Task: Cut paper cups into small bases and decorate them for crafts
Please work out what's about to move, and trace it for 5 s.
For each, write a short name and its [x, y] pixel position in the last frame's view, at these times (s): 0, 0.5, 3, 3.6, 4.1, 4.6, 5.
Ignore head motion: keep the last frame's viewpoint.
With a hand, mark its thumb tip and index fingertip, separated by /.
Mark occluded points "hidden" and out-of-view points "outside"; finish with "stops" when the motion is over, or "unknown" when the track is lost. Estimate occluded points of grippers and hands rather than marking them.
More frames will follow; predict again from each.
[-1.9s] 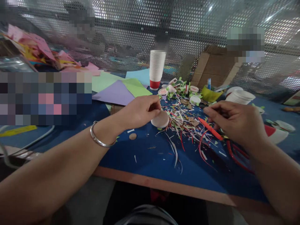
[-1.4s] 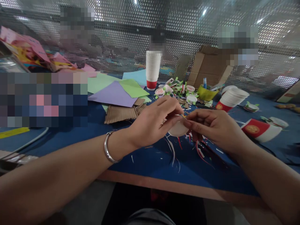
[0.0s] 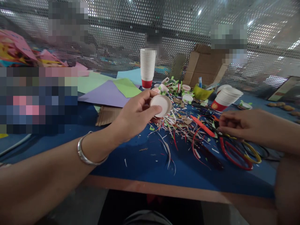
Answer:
white paper cup base: [161, 106] [157, 107] [165, 115] stops
small metal snips: hidden hidden hidden [183, 117] [183, 122] stops
left hand: [164, 108]/[163, 101] [161, 110]/[164, 105] [165, 115]/[172, 104] [165, 127]/[173, 106] [171, 122]/[174, 106] [168, 121]/[175, 105] [166, 122]/[175, 105]
right hand: [217, 128]/[225, 132] [223, 131]/[229, 136] unknown

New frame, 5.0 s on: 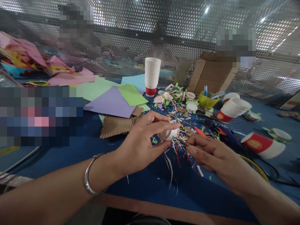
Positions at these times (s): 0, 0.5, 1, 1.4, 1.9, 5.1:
white paper cup base: [170, 133] [167, 128] [165, 131] [169, 132] [171, 136] [189, 149]
small metal snips: [186, 143] [185, 146] [188, 144] [192, 141] [191, 143] [195, 133]
left hand: [170, 141]/[180, 125] [166, 140]/[183, 130] [172, 142]/[171, 123] [174, 145]/[172, 123] [174, 149]/[173, 129] unknown
right hand: [185, 145]/[189, 154] [184, 149]/[187, 155] [188, 146]/[184, 148] [193, 143]/[195, 153] [193, 145]/[195, 155] [187, 140]/[189, 143]

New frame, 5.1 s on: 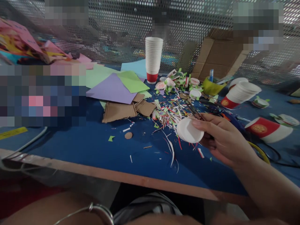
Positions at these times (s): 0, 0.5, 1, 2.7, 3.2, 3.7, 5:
white paper cup base: [190, 130] [190, 131] [190, 131] [184, 130] [184, 132] [183, 129] [185, 127]
small metal snips: [197, 114] [196, 114] [196, 114] [194, 119] stops
right hand: [189, 121]/[191, 125] [189, 122]/[192, 128] [189, 121]/[192, 126] [187, 125]/[190, 127] [186, 126]/[190, 128] [186, 127]/[190, 127] [188, 124]/[188, 124]

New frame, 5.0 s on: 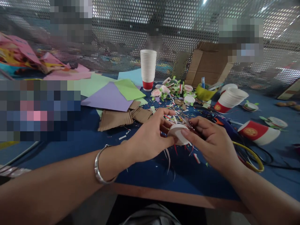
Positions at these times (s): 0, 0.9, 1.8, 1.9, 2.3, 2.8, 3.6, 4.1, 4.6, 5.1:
white paper cup base: [180, 134] [169, 126] [171, 134] [172, 137] [173, 141] [175, 142] [172, 131] [174, 130] [174, 134] [176, 137]
small metal snips: [190, 126] [188, 128] [191, 123] [190, 125] [193, 130] [193, 125] [187, 127] [190, 130] [190, 133] [190, 135]
left hand: [182, 140]/[175, 115] [175, 126]/[169, 119] [176, 139]/[176, 135] [177, 142]/[178, 140] [179, 145]/[178, 146] [186, 149]/[181, 143] [181, 133]/[177, 130] [181, 135]/[178, 132] [181, 137]/[177, 138] [184, 141]/[176, 140]
right hand: [182, 130]/[183, 130] [190, 123]/[184, 128] [184, 129]/[189, 133] [182, 131]/[186, 132] [179, 137]/[182, 137] [184, 135]/[185, 136] [185, 134]/[187, 139] [185, 138]/[189, 143] [186, 141]/[191, 145] [187, 142]/[195, 149]

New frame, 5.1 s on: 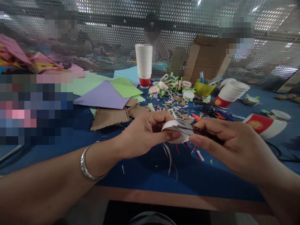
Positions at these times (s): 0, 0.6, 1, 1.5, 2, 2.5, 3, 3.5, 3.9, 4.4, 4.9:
white paper cup base: [176, 131] [177, 134] [174, 130] [168, 125] [170, 126] [174, 131] [169, 131] [171, 132] [169, 128] [175, 137] [173, 123]
small metal snips: [192, 129] [192, 129] [193, 117] [192, 119] [189, 121] [191, 123] [191, 125] [193, 126] [197, 119] [193, 124] [191, 120]
left hand: [185, 136]/[176, 135] [187, 137]/[177, 135] [187, 136]/[178, 130] [178, 128]/[174, 125] [177, 124]/[175, 127] [181, 128]/[177, 130] [179, 130]/[176, 132] [181, 131]/[179, 134] [180, 128]/[177, 130] [180, 145]/[180, 143] [179, 128]/[175, 125]
right hand: [189, 136]/[198, 144] [190, 136]/[199, 145] [191, 121]/[198, 134] [190, 125]/[194, 133] [188, 128]/[193, 137] [189, 129]/[195, 139] [190, 132]/[197, 142] [192, 132]/[197, 142] [192, 127]/[197, 135] [182, 132]/[183, 130] [181, 132]/[182, 128]

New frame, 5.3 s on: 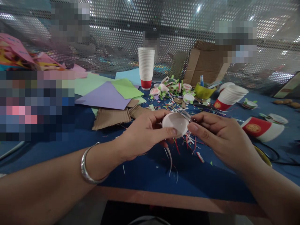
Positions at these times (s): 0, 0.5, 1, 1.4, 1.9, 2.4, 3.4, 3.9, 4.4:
white paper cup base: [175, 125] [183, 126] [170, 113] [170, 113] [171, 116] [171, 114] [172, 118] [171, 119] [169, 117]
small metal snips: [190, 118] [196, 115] [193, 119] [187, 125] [186, 128] [188, 130] [194, 125] stops
left hand: [183, 132]/[182, 125] [185, 127]/[190, 117] [178, 124]/[173, 103] [178, 127]/[171, 104] [177, 130]/[175, 108] [173, 127]/[184, 111] [176, 132]/[172, 108] [170, 131]/[175, 114] [166, 127]/[177, 115]
right hand: [186, 126]/[188, 130] [187, 127]/[190, 126] [192, 124]/[193, 134] [186, 128]/[190, 142] [186, 131]/[193, 146] [187, 135]/[192, 147] [191, 129]/[203, 146] [190, 130]/[202, 147] [188, 131]/[196, 147]

